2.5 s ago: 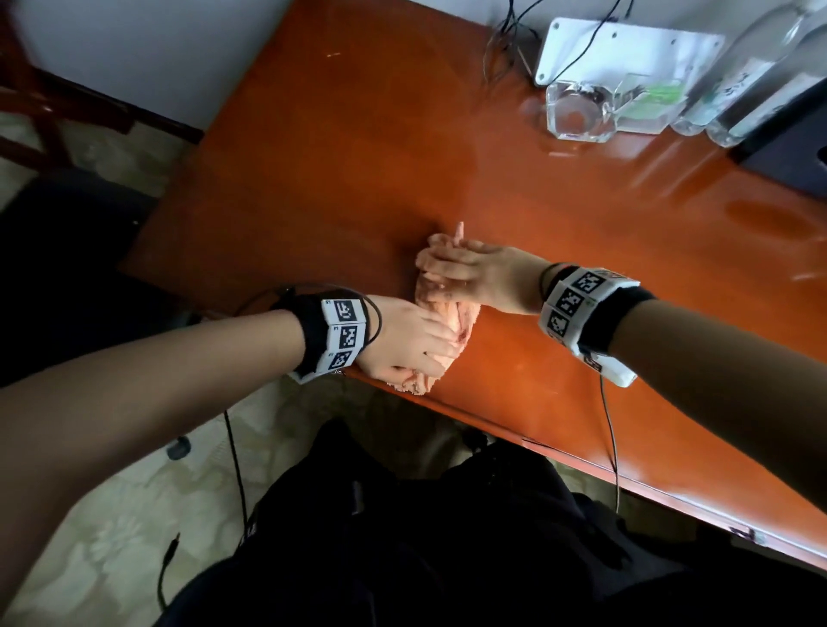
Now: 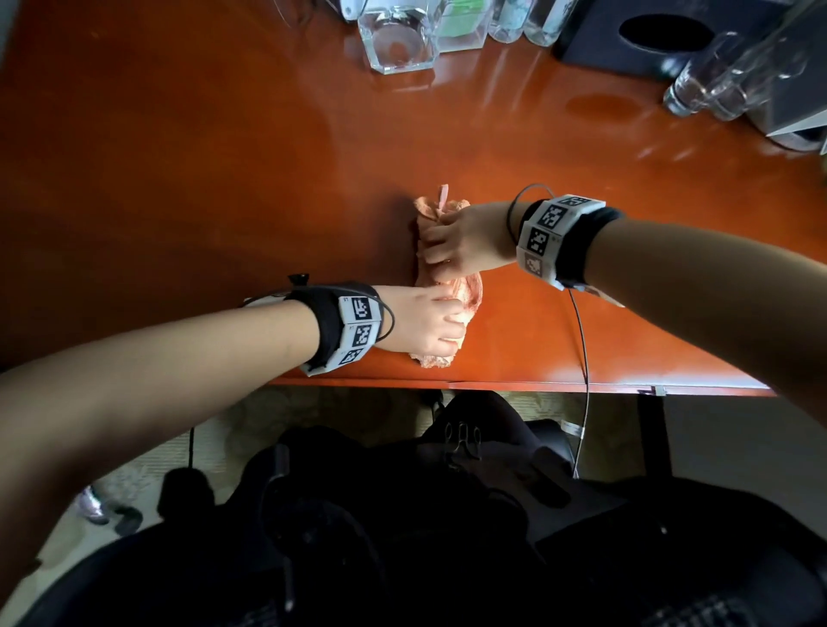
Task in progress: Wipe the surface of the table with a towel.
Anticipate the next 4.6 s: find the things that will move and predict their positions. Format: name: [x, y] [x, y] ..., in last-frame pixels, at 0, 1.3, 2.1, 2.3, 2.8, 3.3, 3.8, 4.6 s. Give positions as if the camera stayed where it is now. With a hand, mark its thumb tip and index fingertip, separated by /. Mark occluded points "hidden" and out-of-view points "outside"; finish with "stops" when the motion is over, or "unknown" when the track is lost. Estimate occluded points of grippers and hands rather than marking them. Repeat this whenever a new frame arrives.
peach-colored towel: [446, 284] [256, 285] [182, 277] [183, 275] [119, 278] [65, 270] [2, 241] outside
left hand: [434, 320]/[422, 334] [215, 331]/[244, 340] [163, 362]/[174, 342] [173, 361]/[193, 335] [102, 350]/[131, 346] [22, 333]/[76, 299] outside/[24, 267] outside
right hand: [478, 254]/[462, 264] [262, 257]/[257, 270] [213, 259]/[153, 260] [199, 253]/[140, 265] [120, 251]/[78, 268] [69, 240]/[26, 249] [20, 212]/outside outside

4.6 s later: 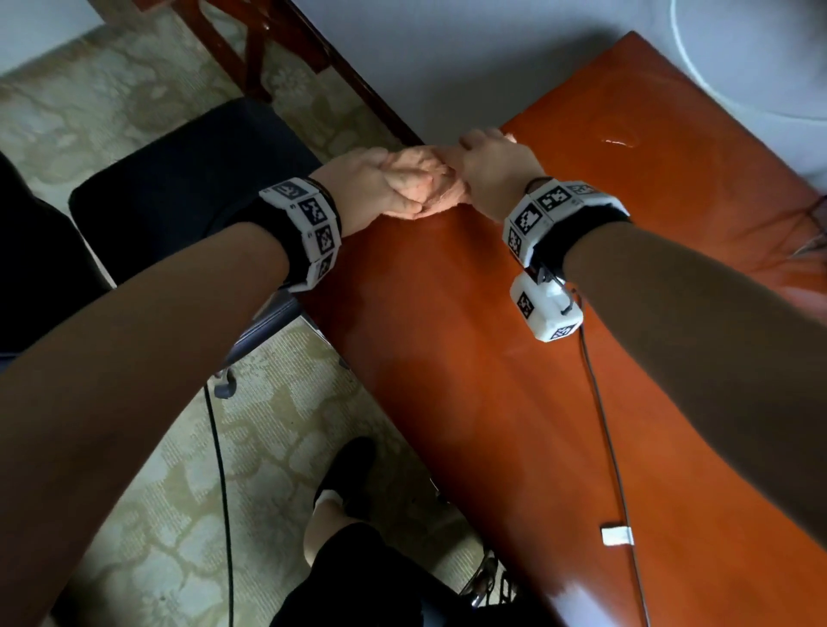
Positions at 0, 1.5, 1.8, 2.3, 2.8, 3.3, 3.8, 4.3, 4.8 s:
peach-colored towel: [433, 177] [588, 371] [585, 353] [567, 297] [556, 259] [547, 231] [549, 204] [555, 198] [559, 194]
left hand: [389, 202]/[426, 198] [489, 354]/[533, 385] [525, 348]/[567, 373] [511, 283]/[556, 315] [492, 241]/[545, 276] [483, 222]/[536, 246] [484, 196]/[536, 224] [517, 207]/[548, 157] [518, 196]/[544, 159]
right hand: [467, 175]/[442, 145] [638, 387]/[608, 347] [632, 368]/[603, 327] [598, 314]/[589, 297] [584, 279]/[581, 273] [575, 244]/[573, 239] [578, 212]/[570, 203] [593, 223]/[575, 169] [601, 214]/[580, 164]

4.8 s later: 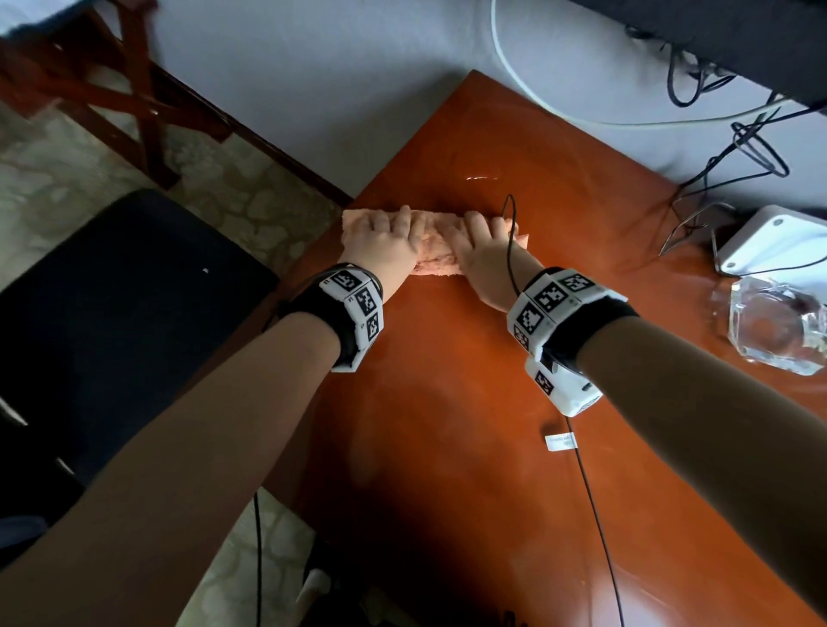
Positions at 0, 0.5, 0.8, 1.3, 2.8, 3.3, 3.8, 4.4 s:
peach-colored towel: [434, 243] [440, 219] [450, 199] [463, 177] [478, 223] [476, 235] [488, 199] [509, 141]
left hand: [396, 253]/[413, 212] [397, 221]/[424, 178] [410, 207]/[438, 161] [421, 189]/[446, 141] [452, 237]/[470, 198] [449, 240]/[472, 218] [453, 184]/[496, 172] [494, 125]/[508, 112]
right hand: [476, 255]/[445, 212] [476, 239]/[455, 198] [496, 221]/[472, 179] [504, 193]/[486, 153] [522, 249]/[499, 204] [516, 257]/[508, 225] [522, 233]/[519, 184] [526, 161]/[533, 134]

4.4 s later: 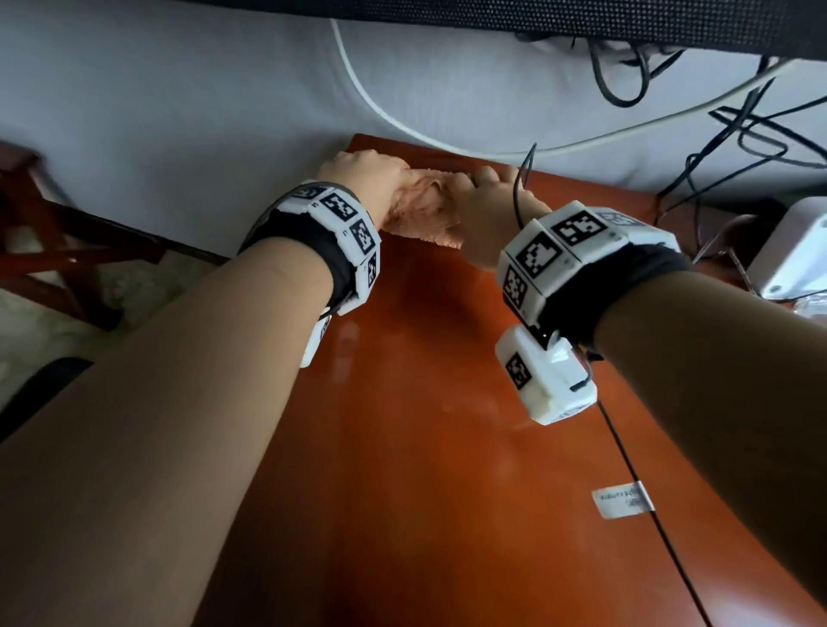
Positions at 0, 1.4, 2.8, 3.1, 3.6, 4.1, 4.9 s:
peach-colored towel: [423, 206] [522, 273] [446, 201] [432, 178] [433, 199] [442, 282] [451, 396]
left hand: [397, 193]/[411, 171] [473, 267]/[527, 221] [348, 203]/[398, 145] [350, 170]/[385, 138] [371, 187]/[403, 161] [371, 270]/[410, 247] [370, 380]/[410, 349]
right hand: [451, 226]/[450, 187] [575, 314]/[557, 254] [521, 222]/[493, 153] [497, 189]/[479, 140] [489, 216]/[457, 166] [508, 305]/[460, 242] [530, 431]/[478, 353]

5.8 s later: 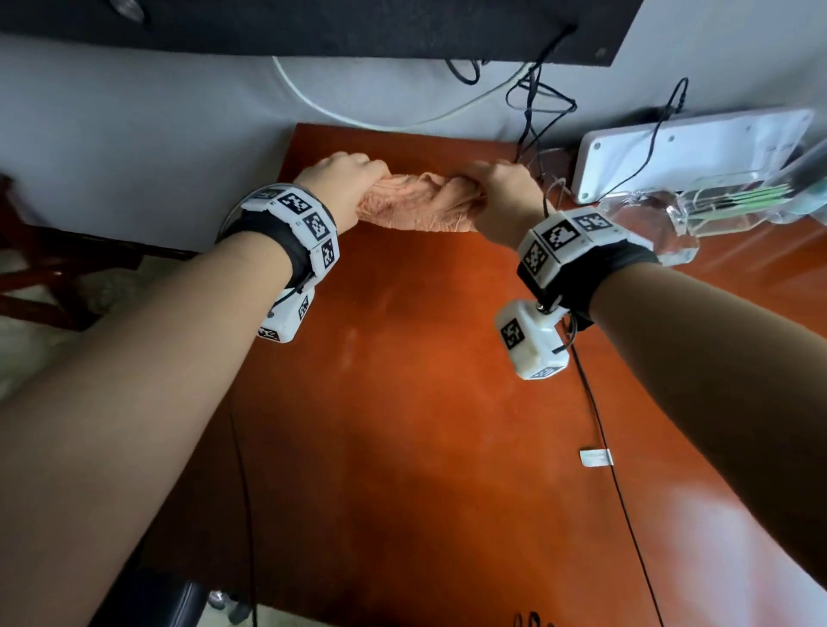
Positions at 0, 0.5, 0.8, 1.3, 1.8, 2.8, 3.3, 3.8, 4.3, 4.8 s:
peach-colored towel: [416, 203] [433, 154] [434, 162] [428, 192] [430, 241] [435, 322] [444, 320] [329, 298] [308, 321] [358, 336]
left hand: [348, 197]/[383, 173] [378, 162]/[396, 131] [389, 173]/[400, 145] [385, 193]/[406, 177] [381, 247]/[404, 226] [393, 337]/[408, 303] [395, 322]/[412, 293] [284, 323]/[285, 286] [268, 353]/[267, 324] [328, 370]/[324, 347]
right hand: [478, 199]/[451, 178] [494, 149]/[469, 123] [468, 164]/[474, 151] [473, 192]/[468, 169] [477, 240]/[469, 224] [491, 329]/[474, 302] [487, 318]/[480, 300] [373, 285]/[358, 265] [360, 314]/[316, 281] [395, 308]/[363, 305]

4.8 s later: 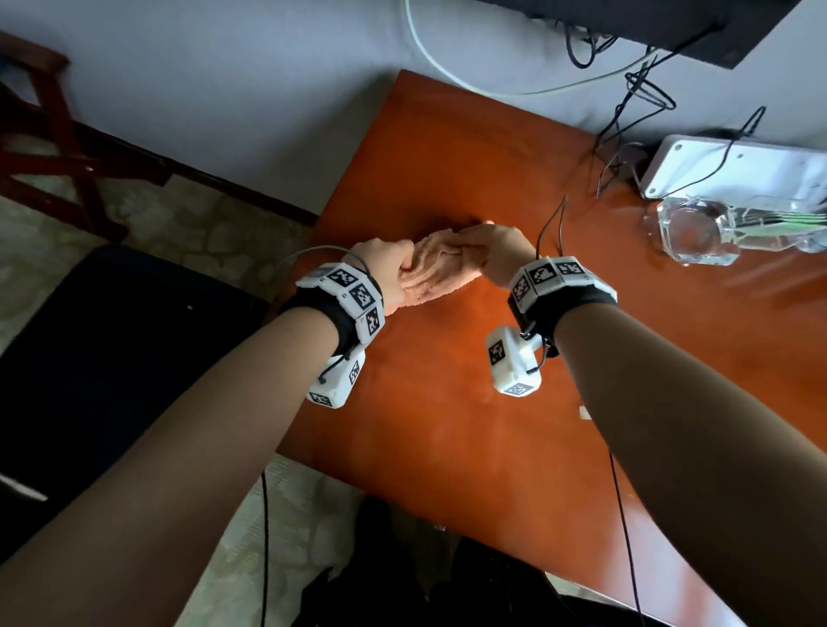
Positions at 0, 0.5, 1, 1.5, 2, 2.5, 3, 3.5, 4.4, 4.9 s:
peach-colored towel: [437, 265] [506, 302] [457, 261] [381, 243] [386, 188] [396, 147] [403, 169] [422, 226] [462, 289] [526, 275]
left hand: [407, 288]/[407, 268] [471, 322]/[476, 296] [397, 276]/[418, 246] [329, 259]/[356, 225] [340, 192]/[354, 171] [350, 147]/[363, 132] [353, 181]/[369, 153] [378, 251]/[389, 214] [438, 305]/[430, 268] [495, 252]/[507, 238]
right hand: [474, 248]/[443, 241] [538, 289]/[519, 279] [508, 249]/[465, 232] [424, 221]/[394, 212] [427, 164]/[397, 156] [438, 122]/[402, 114] [444, 163]/[414, 143] [466, 225]/[435, 205] [499, 301]/[487, 275] [540, 302]/[545, 279]

